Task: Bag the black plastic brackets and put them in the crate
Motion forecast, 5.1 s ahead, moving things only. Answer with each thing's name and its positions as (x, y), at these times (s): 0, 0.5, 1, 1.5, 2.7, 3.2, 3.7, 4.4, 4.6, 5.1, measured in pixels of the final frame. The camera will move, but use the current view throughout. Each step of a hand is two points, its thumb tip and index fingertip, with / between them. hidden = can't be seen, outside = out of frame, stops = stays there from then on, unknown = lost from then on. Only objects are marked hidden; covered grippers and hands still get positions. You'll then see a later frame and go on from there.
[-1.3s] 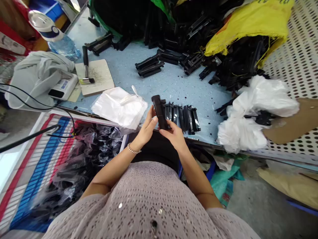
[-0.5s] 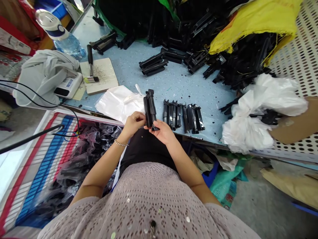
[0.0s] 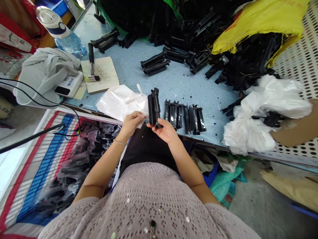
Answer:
black plastic bracket: (154, 108) (157, 106) (151, 126) (149, 122) hidden hidden hidden hidden hidden hidden
black plastic bracket: (169, 113) (169, 113) (169, 113) (169, 113) (169, 113) (158, 116) (152, 118) (139, 122) (138, 126) (93, 161)
small clear plastic bag: hidden hidden hidden hidden hidden hidden (137, 110) (135, 110) (138, 107) (90, 158)
left hand: (145, 117)/(143, 119) (132, 114)/(130, 114) (137, 119)/(140, 106) (141, 127)/(149, 112) unknown
right hand: (156, 119)/(154, 121) (158, 117)/(157, 119) (163, 132)/(150, 139) (157, 125)/(150, 130) (168, 121)/(169, 117) (168, 120)/(168, 111) unknown

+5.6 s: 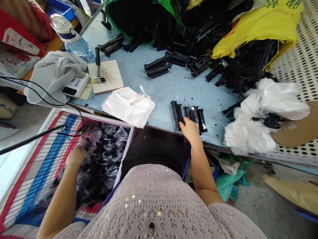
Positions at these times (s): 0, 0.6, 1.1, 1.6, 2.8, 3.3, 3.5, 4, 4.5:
black plastic bracket: (177, 115) (157, 110) (147, 101) (151, 101) (151, 112) hidden hidden hidden hidden
black plastic bracket: (191, 116) (191, 116) (191, 116) (191, 116) (191, 116) (191, 116) (191, 119) (166, 123) (167, 121)
small clear plastic bag: hidden (141, 110) (139, 114) (140, 113) (148, 109) hidden hidden hidden hidden
left hand: (99, 137)/(95, 139) (140, 112)/(137, 114) (141, 116)/(139, 106) (140, 112)/(135, 102) (145, 132)/(156, 121) unknown
right hand: (180, 123)/(180, 121) (159, 120)/(156, 118) (149, 109)/(147, 109) (152, 109)/(148, 107) (152, 124)/(150, 124) (191, 119)/(185, 111) (196, 118)/(188, 112) (179, 119)/(175, 117) (171, 131)/(173, 124)

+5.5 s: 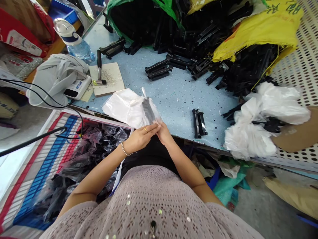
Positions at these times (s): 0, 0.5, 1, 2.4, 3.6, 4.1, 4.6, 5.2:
black plastic bracket: (150, 113) (97, 150) hidden hidden hidden hidden hidden hidden
black plastic bracket: (199, 123) (199, 123) (199, 123) (147, 103) (167, 117) (156, 117) (102, 156) (102, 146)
small clear plastic bag: (149, 111) (103, 154) hidden hidden hidden hidden hidden hidden
small clear plastic bag: hidden hidden hidden (138, 115) (144, 110) (152, 113) (106, 154) (107, 144)
left hand: (148, 133)/(160, 124) (99, 152)/(101, 146) (85, 146)/(78, 151) (141, 113)/(134, 108) (140, 116)/(144, 108) (151, 136)/(164, 127) (108, 160)/(111, 154) (113, 140)/(112, 141)
right hand: (152, 122)/(153, 124) (171, 128)/(166, 125) (200, 130)/(200, 129) (147, 112)/(147, 113) (164, 129)/(159, 130) (157, 128)/(156, 129) (159, 131)/(157, 128) (166, 129)/(165, 127)

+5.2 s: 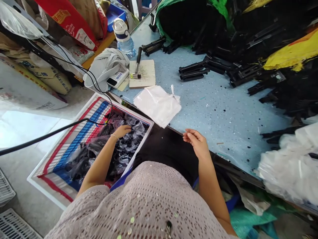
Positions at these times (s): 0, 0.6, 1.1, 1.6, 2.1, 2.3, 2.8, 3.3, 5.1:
black plastic bracket: (194, 75) (203, 69) (218, 97) (210, 126) (204, 122) (213, 124) (224, 134) stops
black plastic bracket: (191, 68) (199, 63) (218, 87) (217, 91) (217, 91) (211, 93) (197, 104) (203, 106) (215, 130)
left hand: (133, 130)/(132, 130) (199, 75)/(196, 59) (209, 102)/(212, 100) (215, 114)/(215, 124) (209, 112)/(206, 119) (210, 132)/(209, 118) (206, 98)/(198, 91) (208, 97)/(206, 102) unknown
right hand: (188, 132)/(186, 129) (200, 125)/(196, 124) (206, 123)/(202, 121) (228, 118)/(220, 118) (202, 130)/(198, 135) (217, 94)/(211, 90) (209, 103)/(206, 104) (199, 120)/(197, 125) (213, 110)/(207, 120)

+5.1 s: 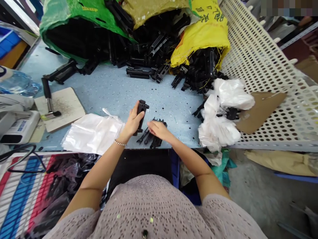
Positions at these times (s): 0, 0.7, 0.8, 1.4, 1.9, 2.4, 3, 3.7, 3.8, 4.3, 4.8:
black plastic bracket: (177, 80) (168, 89) (151, 108) (137, 122) (137, 122) (141, 131) stops
right hand: (148, 120)/(150, 128) (171, 97)/(167, 95) (160, 119)/(156, 116) (143, 124)/(146, 124) (151, 90)/(151, 88) (170, 79)/(169, 78) (178, 79)/(178, 79) (177, 78)/(178, 78) (175, 81)/(176, 80) (172, 70)/(168, 70) (177, 60)/(173, 61)

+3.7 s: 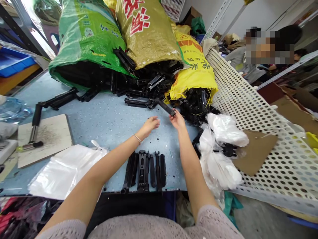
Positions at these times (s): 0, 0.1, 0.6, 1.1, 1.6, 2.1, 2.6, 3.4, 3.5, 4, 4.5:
black plastic bracket: (166, 108) (165, 109) (162, 110) (161, 111) (133, 144) (110, 173) (111, 175) (114, 177) (107, 174) (97, 176) (81, 203)
small clear plastic bag: hidden hidden hidden hidden hidden hidden hidden (93, 174) (90, 176) (86, 177) (79, 189)
left hand: (160, 119)/(159, 117) (162, 109)/(162, 111) (163, 107)/(163, 107) (163, 112)/(161, 109) (136, 147)/(134, 131) (110, 174)/(114, 156) unknown
right hand: (172, 110)/(173, 110) (170, 113)/(171, 112) (167, 102)/(164, 101) (171, 95)/(169, 96) (141, 136)/(143, 134) (112, 201)/(122, 193) (151, 173)/(148, 168) (112, 199)/(112, 188) (107, 193)/(106, 184) (97, 194)/(96, 192) (87, 207)/(86, 208)

